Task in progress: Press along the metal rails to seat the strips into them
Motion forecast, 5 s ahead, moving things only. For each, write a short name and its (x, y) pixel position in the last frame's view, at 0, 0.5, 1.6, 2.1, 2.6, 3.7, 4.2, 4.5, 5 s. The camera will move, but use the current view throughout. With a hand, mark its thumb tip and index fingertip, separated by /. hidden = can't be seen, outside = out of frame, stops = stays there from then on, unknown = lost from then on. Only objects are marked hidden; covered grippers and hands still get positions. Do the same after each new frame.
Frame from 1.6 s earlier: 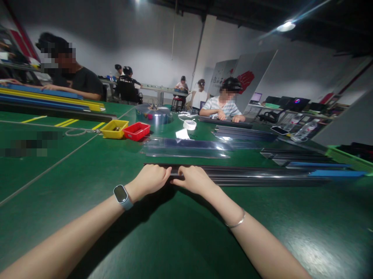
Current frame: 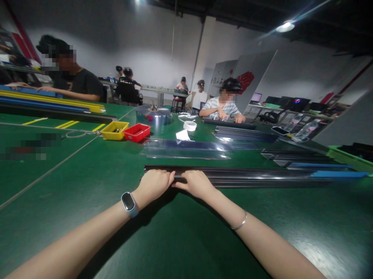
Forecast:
right hand: (174, 185)/(183, 181) (173, 184)/(182, 181) (174, 184)/(177, 178) (175, 184)/(180, 178) (176, 184)/(185, 179) (178, 182)/(187, 180) (178, 183)/(189, 180) (179, 183)/(192, 182) (177, 185)/(185, 180)

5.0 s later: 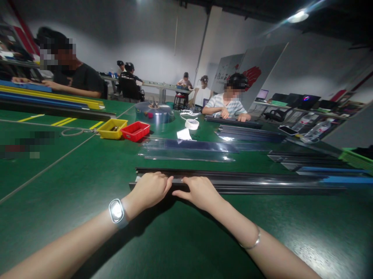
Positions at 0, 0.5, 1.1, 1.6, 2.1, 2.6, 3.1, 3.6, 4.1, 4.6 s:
right hand: (175, 193)/(185, 186) (177, 191)/(188, 186) (178, 191)/(192, 187) (179, 191)/(194, 187) (178, 191)/(193, 186) (178, 191)/(192, 186) (176, 194)/(186, 186) (175, 194)/(182, 184) (175, 195)/(182, 186) (175, 195)/(179, 184)

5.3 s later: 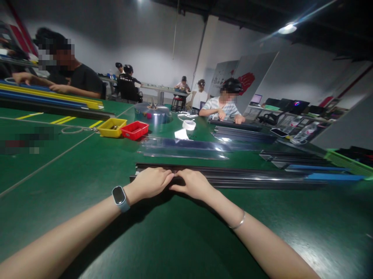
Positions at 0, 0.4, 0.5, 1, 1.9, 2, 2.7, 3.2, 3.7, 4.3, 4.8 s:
right hand: (172, 188)/(175, 177) (172, 188)/(176, 176) (172, 188)/(177, 176) (172, 187)/(179, 177) (173, 185)/(181, 176) (173, 185)/(181, 176) (174, 185)/(184, 176) (175, 185)/(184, 176) (176, 185)/(186, 177) (178, 185)/(189, 177) (179, 184)/(191, 178)

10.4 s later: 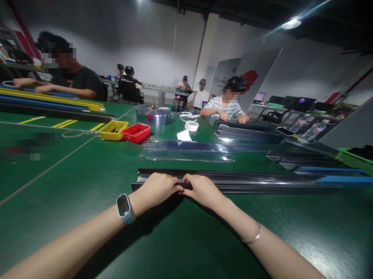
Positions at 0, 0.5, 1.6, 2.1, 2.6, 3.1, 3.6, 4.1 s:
right hand: (181, 192)/(184, 183) (180, 194)/(187, 184) (179, 192)/(181, 183) (183, 191)/(183, 184) (185, 193)/(189, 186) (187, 192)/(198, 189) (190, 193)/(202, 191) (183, 194)/(187, 186)

